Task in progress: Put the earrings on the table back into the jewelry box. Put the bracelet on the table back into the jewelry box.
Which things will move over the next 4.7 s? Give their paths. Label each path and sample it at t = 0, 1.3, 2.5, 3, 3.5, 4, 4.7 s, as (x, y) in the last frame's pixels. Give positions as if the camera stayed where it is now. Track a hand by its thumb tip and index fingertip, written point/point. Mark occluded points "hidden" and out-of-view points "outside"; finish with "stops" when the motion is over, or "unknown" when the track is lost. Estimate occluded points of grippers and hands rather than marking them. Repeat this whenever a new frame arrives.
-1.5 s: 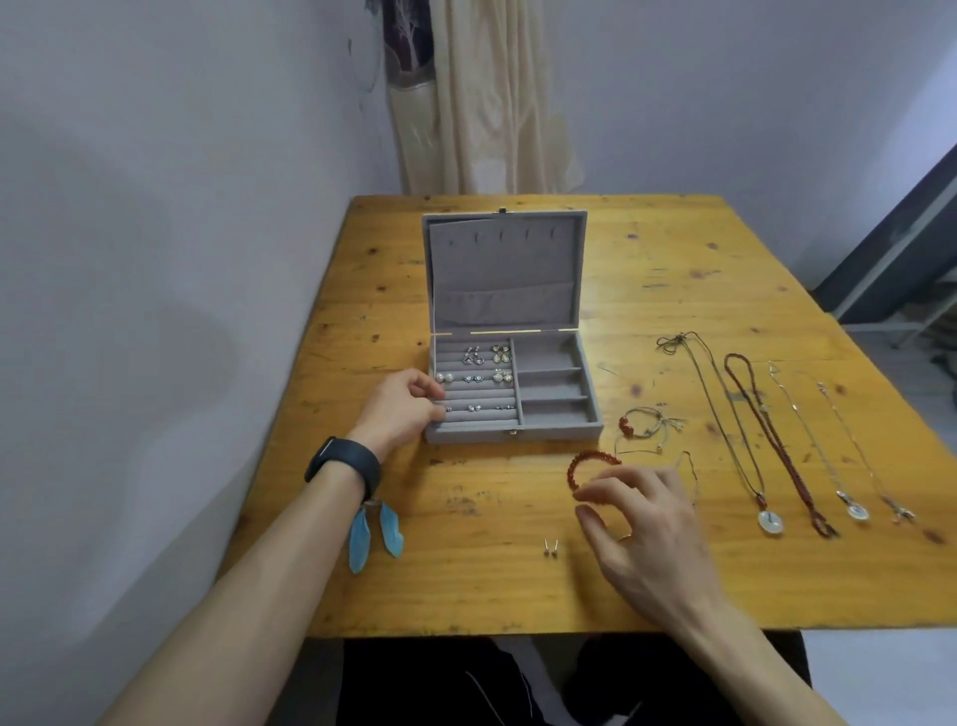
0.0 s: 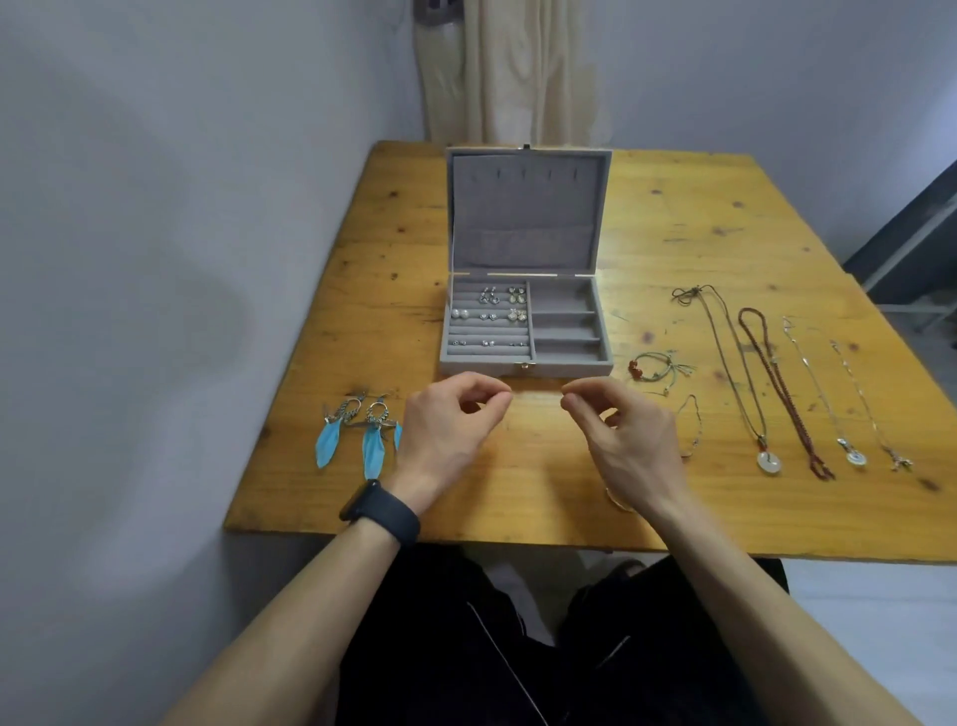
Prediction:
pair of small stud earrings: (511, 394) (523, 351) stops
red beaded bracelet: (601, 414) (601, 414) (601, 414) (601, 414) (606, 418) (604, 417) (566, 289)
cord bracelet with red beads: (652, 367) (652, 367) (652, 367) (652, 367) (650, 371) (644, 377) (624, 342)
left hand: (507, 393)/(508, 392) (521, 345)/(512, 353) (526, 353)/(512, 350) (583, 389)/(580, 383) (614, 434)/(609, 425) (605, 424)/(604, 419) (568, 258)/(568, 260)
right hand: (566, 397)/(562, 393) (561, 345)/(558, 343) (562, 361)/(557, 353) (666, 387)/(666, 369) (649, 382)/(649, 371) (647, 378)/(645, 378) (628, 341)/(625, 345)

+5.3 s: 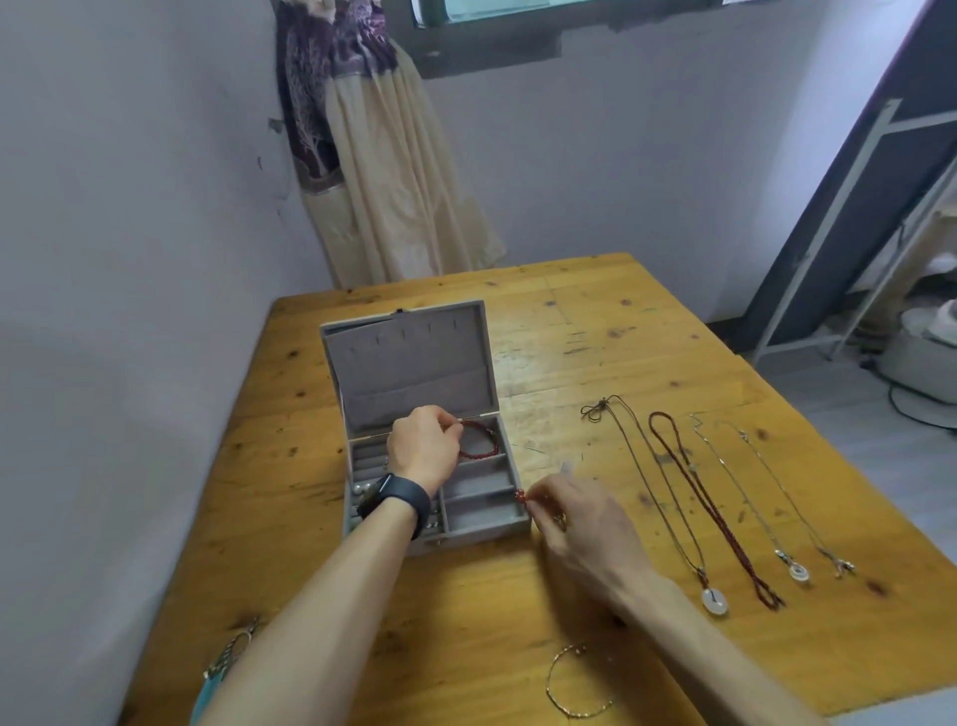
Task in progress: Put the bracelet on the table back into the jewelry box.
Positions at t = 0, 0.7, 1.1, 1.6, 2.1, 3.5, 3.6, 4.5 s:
cord bracelet with red beads: (523, 498) (496, 442) (441, 406) (461, 438) (460, 442) (473, 441) stops
left hand: (457, 419)/(456, 424) (387, 458)/(381, 423) (354, 493)/(337, 459) (355, 495)/(340, 462) (352, 497)/(339, 464) (410, 522)/(388, 478) (471, 558)/(456, 513) (562, 632)/(546, 623)
right hand: (526, 505)/(524, 501) (498, 431)/(497, 438) (446, 387)/(446, 394) (469, 415)/(473, 417) (460, 425)/(461, 429) (609, 511)/(607, 502) (630, 548)/(629, 537) (624, 626)/(629, 616)

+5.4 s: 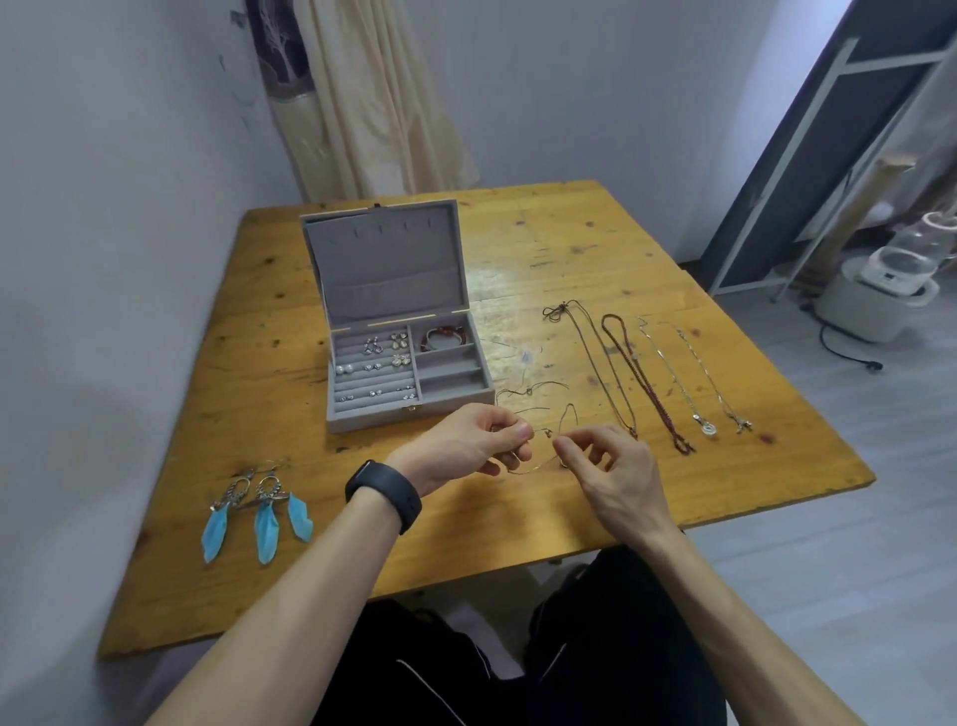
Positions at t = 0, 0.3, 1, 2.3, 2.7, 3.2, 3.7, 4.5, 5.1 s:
silver bangle bracelet: (526, 452) (464, 395) (423, 355) (444, 364) stops
thin chain bracelet: (531, 389) (531, 389) (531, 389) (531, 389) (531, 389) (531, 390) (451, 337) (456, 352) (460, 360)
left hand: (532, 425)/(533, 440) (447, 382)/(453, 375) (358, 378)/(329, 349) (361, 380)/(339, 354) (362, 383)/(343, 359) stops
right hand: (556, 443)/(557, 449) (523, 390)/(523, 396) (424, 328)/(428, 339) (456, 350)/(450, 351) (515, 378)/(520, 368) (520, 373)/(526, 375) (440, 307)/(441, 309) (453, 341)/(446, 333) (459, 349)/(455, 333)

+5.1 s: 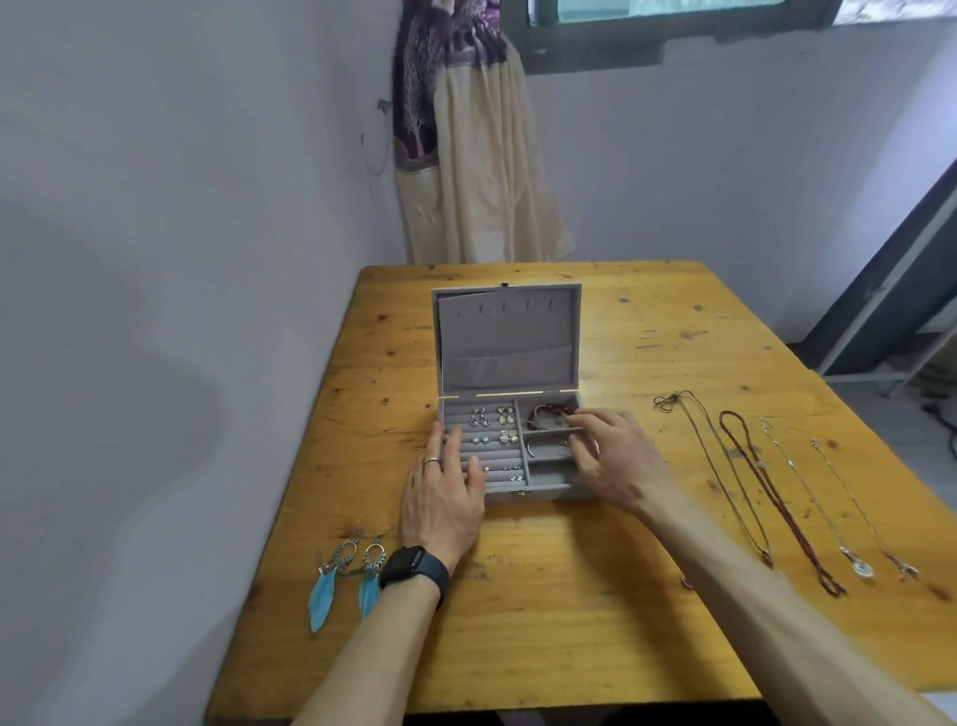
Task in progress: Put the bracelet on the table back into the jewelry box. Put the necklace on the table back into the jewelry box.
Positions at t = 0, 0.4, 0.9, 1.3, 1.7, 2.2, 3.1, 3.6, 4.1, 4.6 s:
cord necklace with white disc pendant: (721, 469) (721, 469) (721, 469) (721, 469) (750, 479) (814, 465) (533, 321) (447, 284) (440, 282) (428, 241)
left hand: (474, 458)/(455, 429) (560, 447)/(541, 397) (669, 433)/(655, 392) (663, 434)/(647, 399) (665, 434)/(648, 400) (731, 394)/(724, 383) (451, 228)/(460, 237) (363, 208)/(376, 219) (369, 212)/(377, 218) (367, 169)/(372, 171)
right hand: (573, 435)/(566, 416) (664, 478)/(657, 451) (748, 424)/(743, 406) (687, 394)/(683, 374) (682, 400)/(682, 401) (724, 394)/(721, 396) (553, 441)/(569, 426) (517, 384)/(510, 375) (523, 365)/(515, 360) (496, 339)/(497, 335)

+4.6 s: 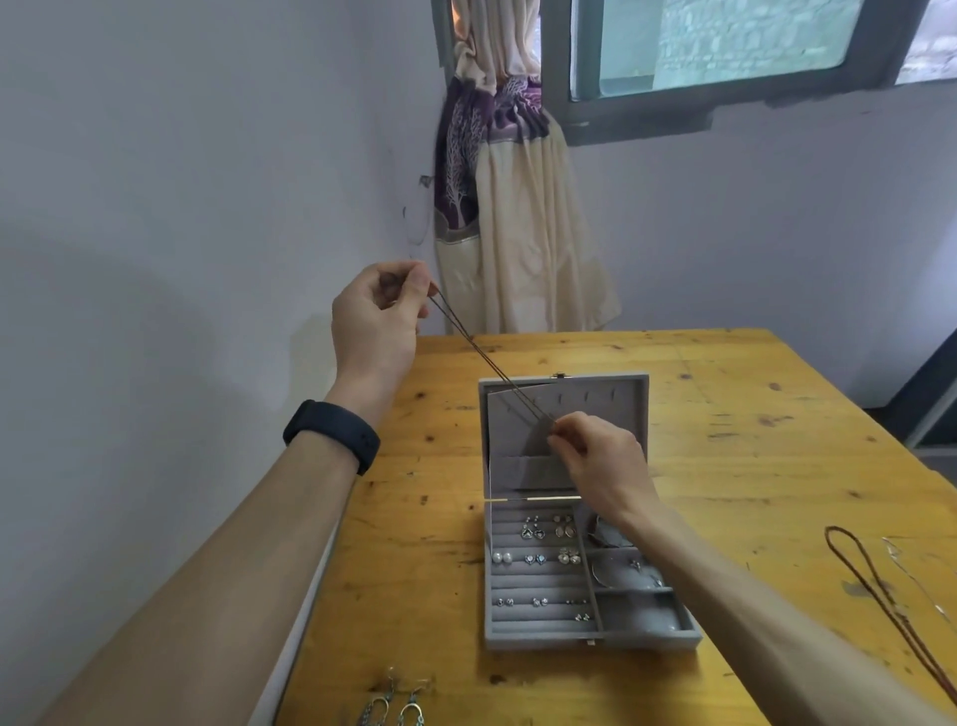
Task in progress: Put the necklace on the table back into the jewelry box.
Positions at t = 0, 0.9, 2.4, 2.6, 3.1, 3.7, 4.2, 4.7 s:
cord necklace with white disc pendant: (489, 359) (562, 366) (536, 410) (538, 408) (534, 416) (541, 409) (550, 423) (558, 416)
left hand: (416, 266)/(422, 267) (549, 295)/(547, 297) (520, 380)/(520, 377) (522, 376)/(522, 373) (526, 375)/(528, 373) (533, 374)/(535, 374) (539, 396)/(534, 394) (543, 388)/(537, 388)
right hand: (552, 437)/(553, 432) (557, 444)/(560, 422) (554, 432)/(559, 428) (553, 428)/(558, 429) (542, 476)/(550, 445) (549, 446)/(552, 435) (546, 451)/(544, 450) (558, 446)/(561, 447)

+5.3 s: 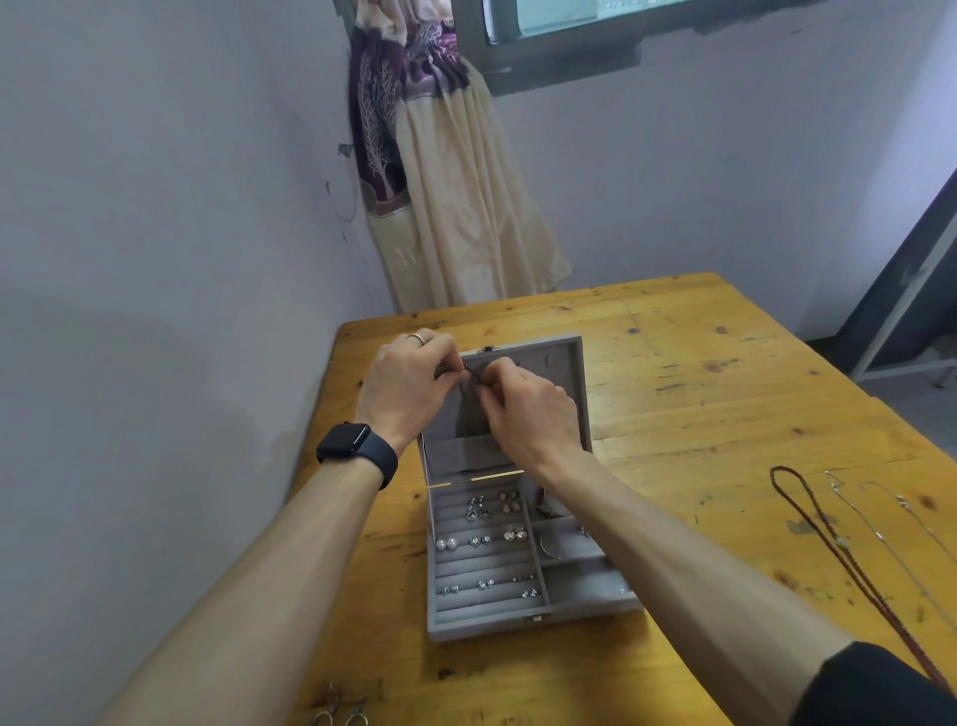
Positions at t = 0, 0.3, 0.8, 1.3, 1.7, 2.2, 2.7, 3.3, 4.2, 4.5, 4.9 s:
cord necklace with white disc pendant: (473, 379) (471, 378) (468, 389) (473, 399) (473, 393) (473, 393) (466, 400) (470, 404) stops
reddish-brown braided necklace: (854, 570) (854, 570) (854, 570) (854, 570) (854, 570) (854, 570) (854, 570) (854, 570) (854, 570) (863, 600) (854, 627)
left hand: (463, 373)/(451, 372) (459, 377)/(454, 373) (452, 373)/(452, 373) (450, 381)/(453, 378) (452, 388)/(440, 385) (453, 417)/(445, 393) (467, 458)/(462, 426) (460, 446)/(456, 438) (836, 519)/(774, 489) (842, 509)/(787, 502) (783, 507)/(771, 488)
right hand: (479, 381)/(487, 382) (480, 375)/(487, 377) (478, 394)/(484, 393) (477, 444)/(494, 410) (494, 417)/(493, 409) (497, 416)/(493, 411) (493, 453)/(489, 437) (502, 451)/(498, 437) (956, 720)/outside outside (951, 723)/outside

